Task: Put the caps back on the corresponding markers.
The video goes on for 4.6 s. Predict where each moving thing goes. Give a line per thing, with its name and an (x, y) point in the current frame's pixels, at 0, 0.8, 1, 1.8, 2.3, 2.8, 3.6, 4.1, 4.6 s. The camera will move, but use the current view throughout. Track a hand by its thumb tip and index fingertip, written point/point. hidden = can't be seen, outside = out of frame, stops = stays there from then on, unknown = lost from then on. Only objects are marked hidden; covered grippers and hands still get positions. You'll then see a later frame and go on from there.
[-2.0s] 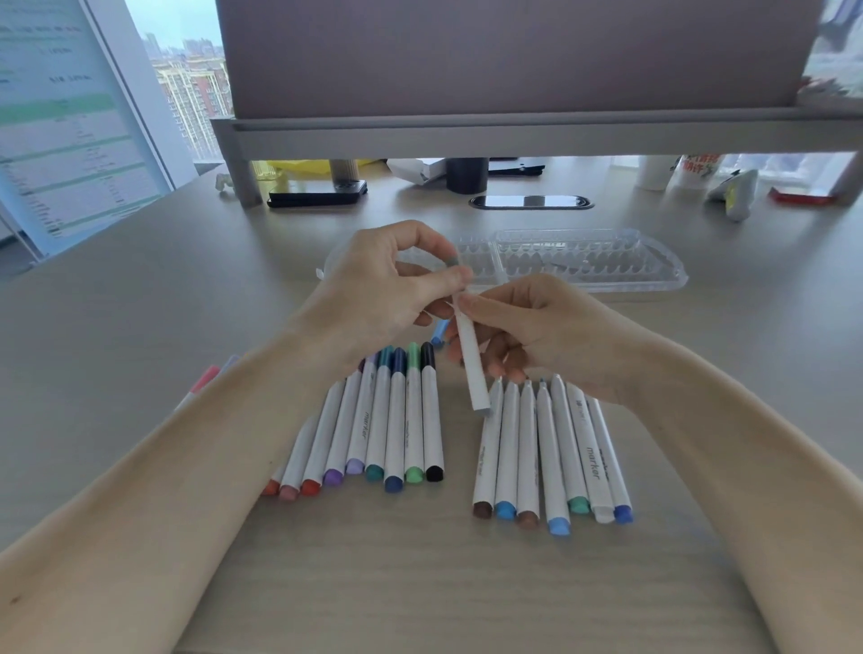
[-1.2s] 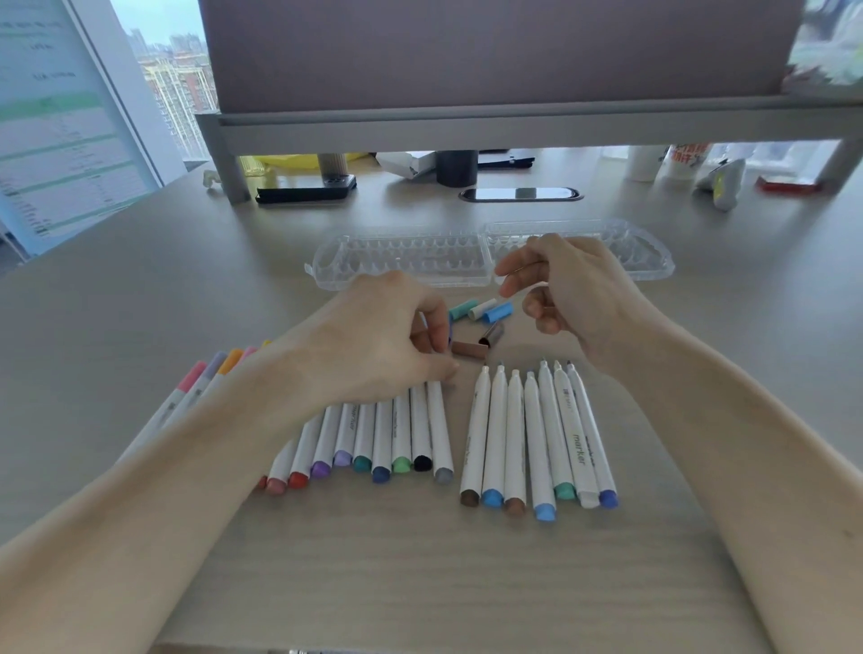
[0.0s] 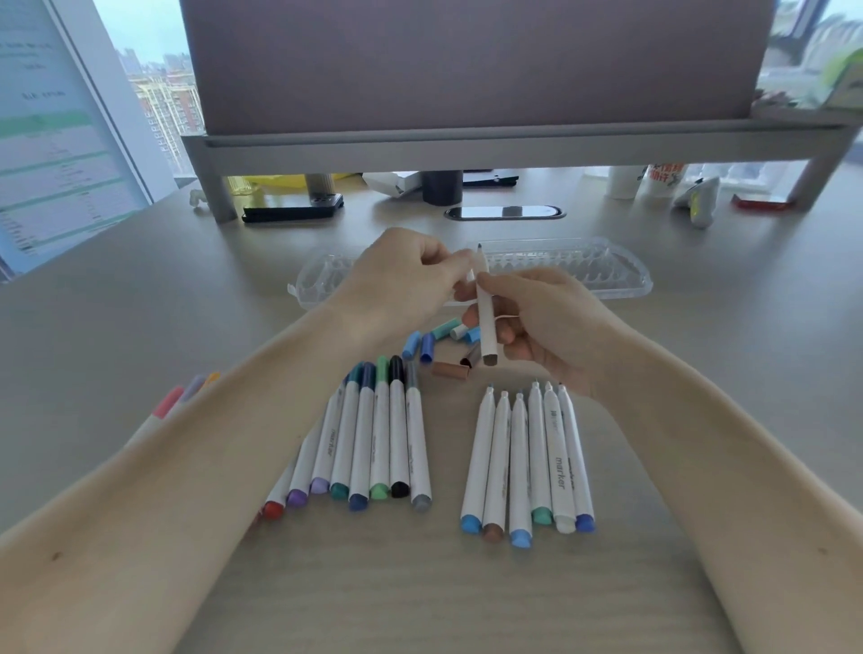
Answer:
dark brown marker: (485, 307) (472, 316) (450, 342) (448, 348) (444, 348) (439, 430) (435, 447) stops
dark brown cap: (471, 357) (427, 267) (412, 246) (433, 277) (430, 272) (432, 315) (434, 379) stops
left hand: (467, 249)/(465, 290) (422, 262)/(427, 270) (409, 243)/(412, 220) (423, 261)/(434, 267) (445, 275)/(438, 271) (466, 344)/(444, 340) (465, 396)/(431, 378) (455, 395)/(421, 384) (493, 413)/(453, 407)
right hand: (483, 276)/(459, 302) (470, 289)/(452, 321) (448, 312)/(432, 348) (442, 313)/(434, 354) (438, 308)/(428, 351) (495, 277)/(468, 313) (493, 290)/(467, 318) (490, 286)/(465, 318) (502, 278)/(475, 312)

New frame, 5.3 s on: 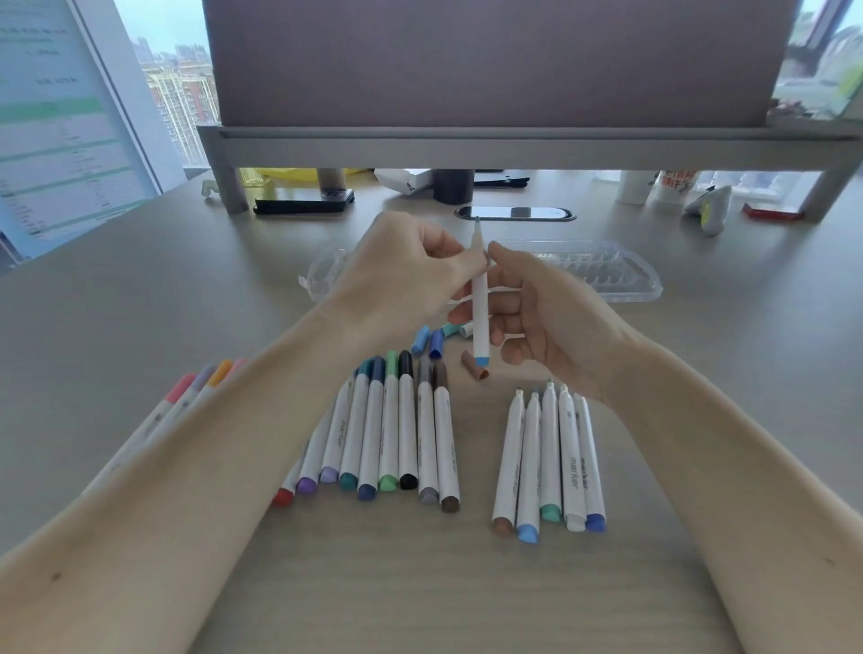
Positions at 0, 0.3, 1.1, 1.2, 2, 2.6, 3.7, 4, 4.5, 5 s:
blue marker: (480, 295) (511, 296) (532, 291) (533, 292) (529, 297) (503, 314) (496, 332) (486, 316) (466, 436) (464, 440)
blue cap: (490, 332) (490, 332) (482, 326) (483, 329) (482, 327) (450, 269) (461, 269) (460, 245) hidden hidden
left hand: (483, 249)/(480, 282) (464, 270)/(467, 284) (488, 296)/(489, 293) (482, 307)/(484, 305) (478, 319)/(493, 296) (457, 276)/(461, 259) (447, 262)/(455, 252) (462, 255)/(463, 239) (493, 361)/(481, 343) (520, 401)/(482, 406)
right hand: (488, 251)/(455, 302) (505, 276)/(487, 298) (534, 262)/(510, 289) (534, 260)/(510, 290) (534, 259)/(505, 294) (494, 265)/(473, 314) (467, 280)/(466, 337) (477, 257)/(454, 319) (531, 237)/(492, 300) (552, 231)/(508, 299)

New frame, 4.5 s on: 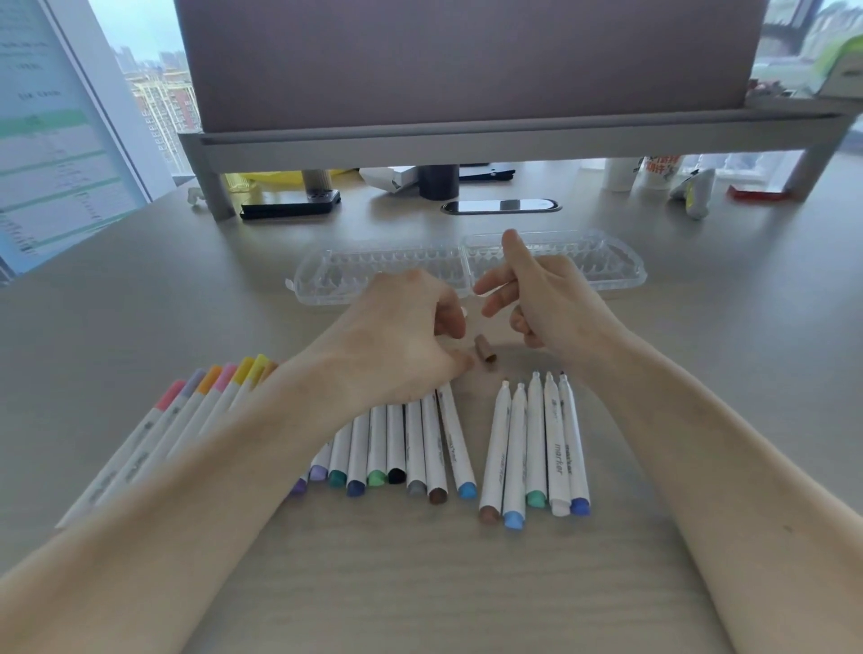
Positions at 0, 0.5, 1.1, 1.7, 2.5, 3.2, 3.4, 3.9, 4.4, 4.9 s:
light brown marker: (498, 452) (497, 452) (487, 432) (464, 348) (469, 289) (508, 268) (527, 262) (453, 305) (450, 317) (451, 316)
light brown cap: (484, 349) (484, 349) (484, 349) (484, 349) (484, 349) (484, 349) (508, 337) (395, 238) (421, 256) (431, 248)
left hand: (478, 354)/(465, 337) (505, 392)/(469, 398) (493, 377)/(454, 385) (474, 297)/(452, 333) (423, 318)/(424, 306) (470, 319)/(464, 317) (519, 342)/(504, 335) (393, 229)/(391, 222) (415, 242)/(419, 238) (433, 260)/(433, 243)
right hand: (510, 229)/(476, 294) (530, 223)/(491, 291) (529, 224)/(493, 293) (521, 225)/(487, 285) (470, 276)/(462, 293) (513, 257)/(496, 275) (533, 256)/(515, 272) (455, 290)/(452, 313) (445, 296)/(441, 327) (441, 285)/(441, 326)

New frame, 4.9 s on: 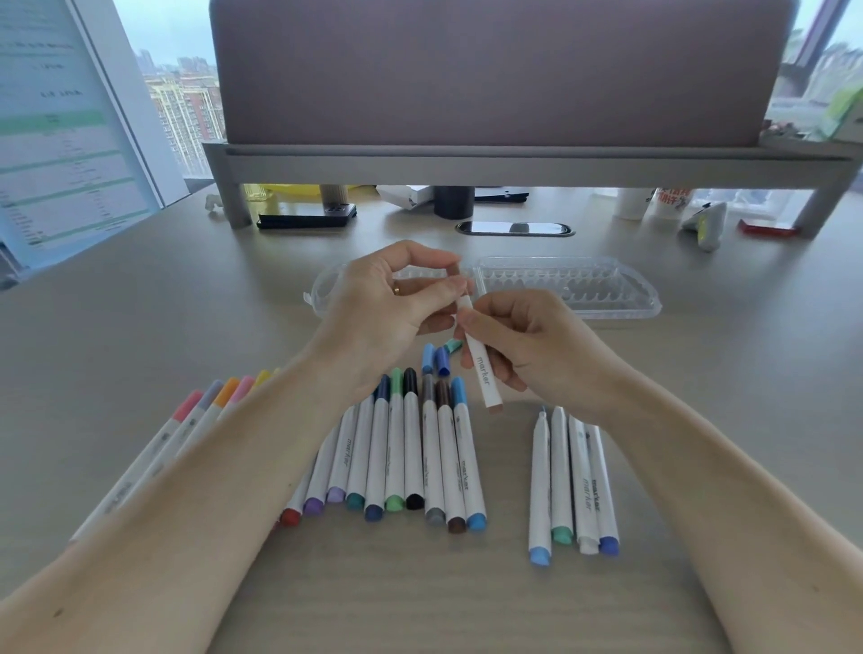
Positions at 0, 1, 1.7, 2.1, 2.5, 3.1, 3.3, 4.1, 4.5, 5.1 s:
light brown marker: (479, 345) (494, 459) stops
light brown cap: (456, 274) hidden (472, 389) stops
light blue marker: (541, 488) (541, 488) (491, 349) (490, 321) (495, 321) (497, 321) (497, 327) (495, 339) (494, 338) (510, 394)
light blue cap: (429, 357) (429, 357) (429, 357) (429, 357) (429, 357) (419, 348) (416, 348) (436, 275) (447, 283) (491, 332)
left hand: (457, 286)/(458, 269) (546, 405)/(521, 410) (505, 298)/(485, 338) (469, 294)/(466, 303) (436, 325)/(437, 322) (418, 349)/(427, 337) (415, 347)/(416, 331) (413, 271)/(435, 272) (428, 267)/(455, 253) (502, 307)/(494, 308)
right hand: (464, 311)/(462, 351) (546, 265)/(513, 313) (544, 255)/(515, 303) (481, 309)/(475, 329) (487, 312)/(480, 324) (489, 310)/(481, 324) (488, 304)/(477, 330) (476, 312)/(469, 337) (470, 307)/(465, 337) (526, 251)/(496, 313)

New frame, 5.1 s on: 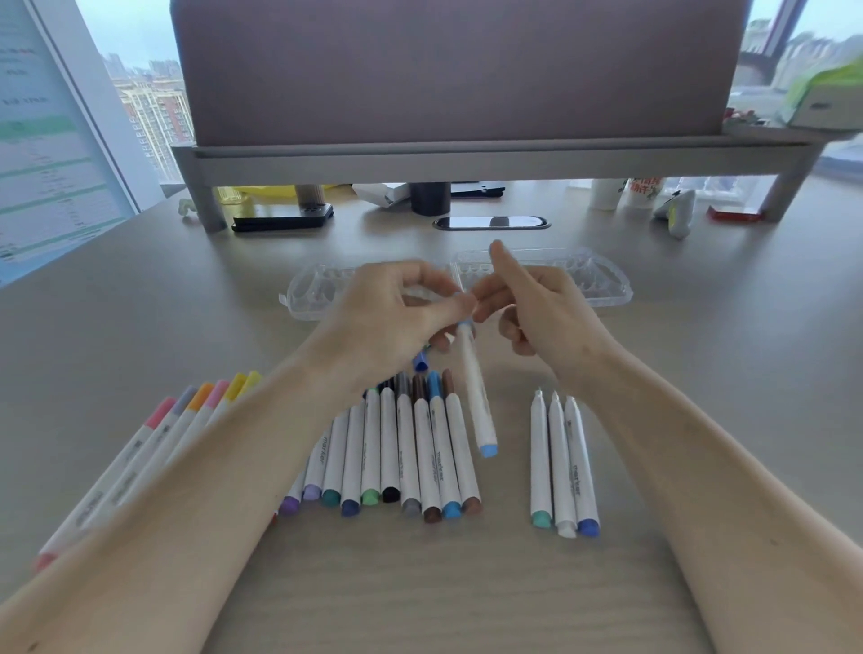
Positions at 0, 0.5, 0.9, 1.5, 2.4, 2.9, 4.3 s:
light blue marker: (475, 382) (488, 452) stops
light blue cap: (464, 324) (467, 346) (470, 362) (474, 386) stops
mint green marker: (539, 458) (539, 458) (516, 453) (476, 307) (483, 306) (480, 309) (467, 321)
mint green cap: (433, 337) (433, 337) (433, 337) (433, 337) (433, 337) (417, 277) (423, 278)
left hand: (473, 299)/(466, 300) (551, 392)/(510, 399) (533, 404)/(495, 404) (437, 275)/(439, 291) (434, 315)/(426, 309) (411, 283)/(413, 285) (416, 253)/(434, 279)
right hand: (495, 243)/(470, 305) (535, 242)/(499, 298) (555, 238)/(512, 294) (471, 292)/(456, 318) (482, 289)/(467, 312) (471, 291)/(463, 313) (458, 265)/(434, 323)

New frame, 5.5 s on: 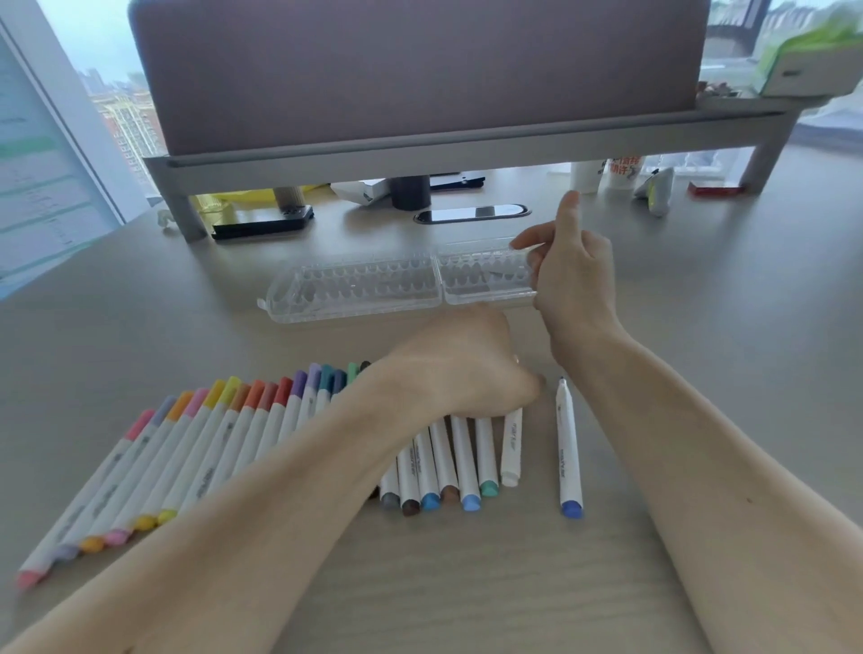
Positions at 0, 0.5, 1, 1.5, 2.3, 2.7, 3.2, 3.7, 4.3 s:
white marker: (512, 426) (457, 314) (468, 297) (426, 324) (446, 319) (516, 406) (500, 421) stops
white cap: (427, 332) (427, 332) (397, 292) (363, 248) (410, 274) (444, 312) (486, 358) stops
royal blue marker: (568, 448) (568, 448) (568, 448) (568, 448) (568, 448) (568, 448) (568, 448) (527, 396) (435, 290)
left hand: (527, 375)/(484, 382) (424, 268)/(428, 293) (435, 324)/(423, 327) (359, 235)/(367, 225) (402, 253)/(401, 254) (521, 327)/(513, 330) (530, 371)/(505, 348) (543, 350)/(497, 363) (418, 332)/(397, 335)
right hand: (577, 196)/(515, 251) (431, 283)/(420, 310) (457, 280)/(447, 301) (408, 310)/(402, 331) (420, 283)/(417, 325) (527, 220)/(491, 283) (542, 213)/(500, 275) (592, 195)/(538, 243) (439, 281)/(427, 295)

